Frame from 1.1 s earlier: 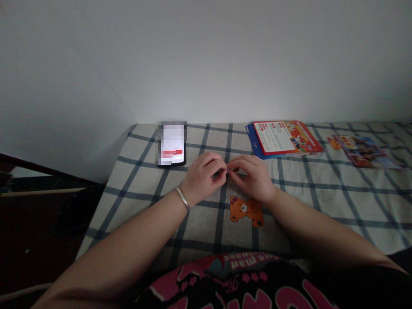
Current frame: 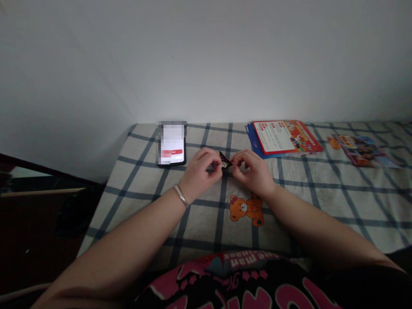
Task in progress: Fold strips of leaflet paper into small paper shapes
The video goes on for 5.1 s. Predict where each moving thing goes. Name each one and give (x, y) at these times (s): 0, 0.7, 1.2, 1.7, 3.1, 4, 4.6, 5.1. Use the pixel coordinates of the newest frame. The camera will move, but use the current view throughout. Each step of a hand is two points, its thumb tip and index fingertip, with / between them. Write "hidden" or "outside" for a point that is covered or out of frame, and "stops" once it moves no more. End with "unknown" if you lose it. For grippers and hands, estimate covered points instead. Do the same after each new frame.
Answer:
left hand: (218, 165)/(220, 166) (218, 164)/(219, 165) (211, 166)/(215, 163) (220, 169)/(221, 168) (221, 170)/(221, 170) (220, 171)/(219, 171) (216, 167)/(218, 169) (223, 174)/(217, 163)
right hand: (236, 166)/(236, 168) (237, 168)/(239, 169) (240, 164)/(236, 165) (233, 173)/(235, 172) (235, 170)/(237, 172) (232, 169)/(235, 171) (236, 181)/(233, 165) (232, 175)/(234, 170)

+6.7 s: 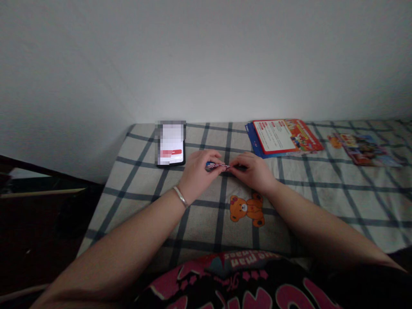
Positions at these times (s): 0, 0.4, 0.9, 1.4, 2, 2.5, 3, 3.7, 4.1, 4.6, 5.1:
small folded paper boat: (223, 167) (225, 169) (225, 169) (226, 167) (229, 170) (227, 170) (226, 167) (225, 158) stops
left hand: (223, 167)/(221, 159) (223, 168)/(222, 168) (224, 167)/(223, 169) (219, 166)/(216, 168) (222, 170)/(221, 172) (225, 170)/(223, 171) (217, 165)/(214, 169) (204, 160)/(215, 152) (210, 161)/(219, 153) (207, 163)/(218, 152) (209, 162)/(213, 158)
right hand: (228, 169)/(230, 170) (227, 170)/(230, 171) (228, 169)/(228, 171) (235, 165)/(235, 168) (238, 167)/(238, 172) (228, 172)/(229, 173) (237, 167)/(238, 170) (243, 161)/(234, 154) (237, 163)/(231, 150) (239, 161)/(234, 156) (238, 164)/(236, 164)

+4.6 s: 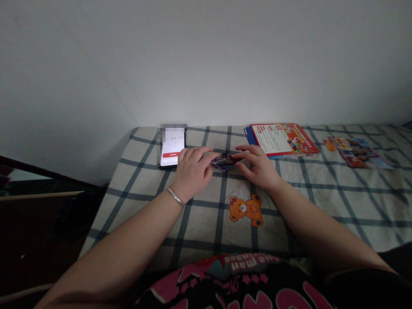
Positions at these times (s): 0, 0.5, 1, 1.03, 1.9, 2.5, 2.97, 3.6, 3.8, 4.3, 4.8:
small folded paper boat: (224, 160) (222, 160) (223, 159) (223, 159) (209, 125) stops
red and blue printed leaflet: (285, 139) (285, 139) (285, 139) (285, 139) (285, 139) (285, 139) (285, 139) (285, 137) (285, 138) (240, 156) (232, 153)
left hand: (208, 165)/(218, 155) (209, 164)/(213, 160) (215, 169)/(213, 170) (216, 171)/(214, 172) (216, 179)/(216, 174) (216, 179)/(216, 174) (216, 178)/(215, 174) (216, 179)/(215, 175) (216, 179)/(215, 175) (214, 176)/(216, 158) (211, 167)/(211, 167)
right hand: (238, 163)/(233, 158) (237, 166)/(235, 166) (237, 154)/(231, 157) (235, 156)/(230, 158) (215, 122)/(215, 123) (212, 124)/(213, 125) (261, 148)/(259, 141) (265, 152)/(265, 150) (270, 150)/(267, 150) (247, 175)/(241, 177) (248, 167)/(244, 166)

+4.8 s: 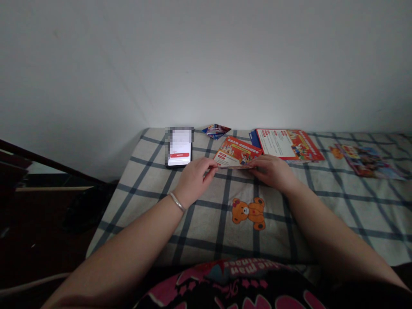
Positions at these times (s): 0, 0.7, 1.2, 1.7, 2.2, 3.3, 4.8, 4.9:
red and blue printed leaflet: (237, 155) (237, 154) (236, 168) (235, 175) (235, 172) (240, 186) (239, 174) (239, 177)
left hand: (216, 169)/(216, 168) (212, 164)/(204, 161) (210, 165)/(210, 163) (221, 181)/(228, 171) (220, 182)/(227, 171) (221, 182)/(227, 172) (222, 181)/(228, 167) (222, 180)/(227, 165)
right hand: (252, 171)/(247, 169) (254, 160)/(255, 158) (252, 162)/(256, 159) (250, 170)/(245, 171) (261, 182)/(243, 180) (254, 205)/(252, 208) (249, 164)/(250, 164) (248, 165)/(249, 165)

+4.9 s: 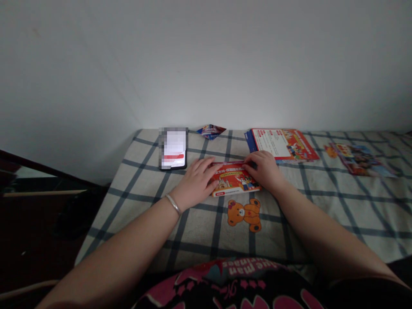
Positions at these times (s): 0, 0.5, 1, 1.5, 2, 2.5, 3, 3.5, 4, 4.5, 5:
left hand: (217, 181)/(222, 166) (218, 181)/(222, 164) (210, 171)/(215, 160) (207, 166)/(210, 159) (207, 166)/(210, 160) (206, 166)/(211, 159) (207, 165)/(209, 161) (209, 165)/(211, 165) (209, 162)/(209, 165) (207, 163)/(208, 165) (209, 166)/(210, 168)
right hand: (244, 165)/(245, 165) (242, 168)/(241, 168) (242, 165)/(243, 164) (241, 164)/(243, 157) (242, 164)/(243, 159) (244, 162)/(243, 159) (243, 161)/(246, 158) (242, 163)/(244, 161) (242, 162)/(242, 161) (242, 161)/(241, 162) (242, 162)/(235, 162)

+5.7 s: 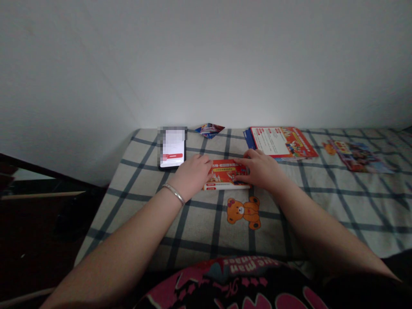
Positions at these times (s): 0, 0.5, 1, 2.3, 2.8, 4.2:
left hand: (213, 174)/(211, 167) (227, 190)/(213, 168) (229, 188)/(213, 166) (210, 192)/(211, 164) (207, 193)/(212, 171) (221, 193)/(221, 174)
right hand: (234, 177)/(233, 160) (229, 186)/(234, 162) (229, 190)/(234, 161) (243, 188)/(239, 160) (247, 187)/(242, 162) (237, 191)/(231, 186)

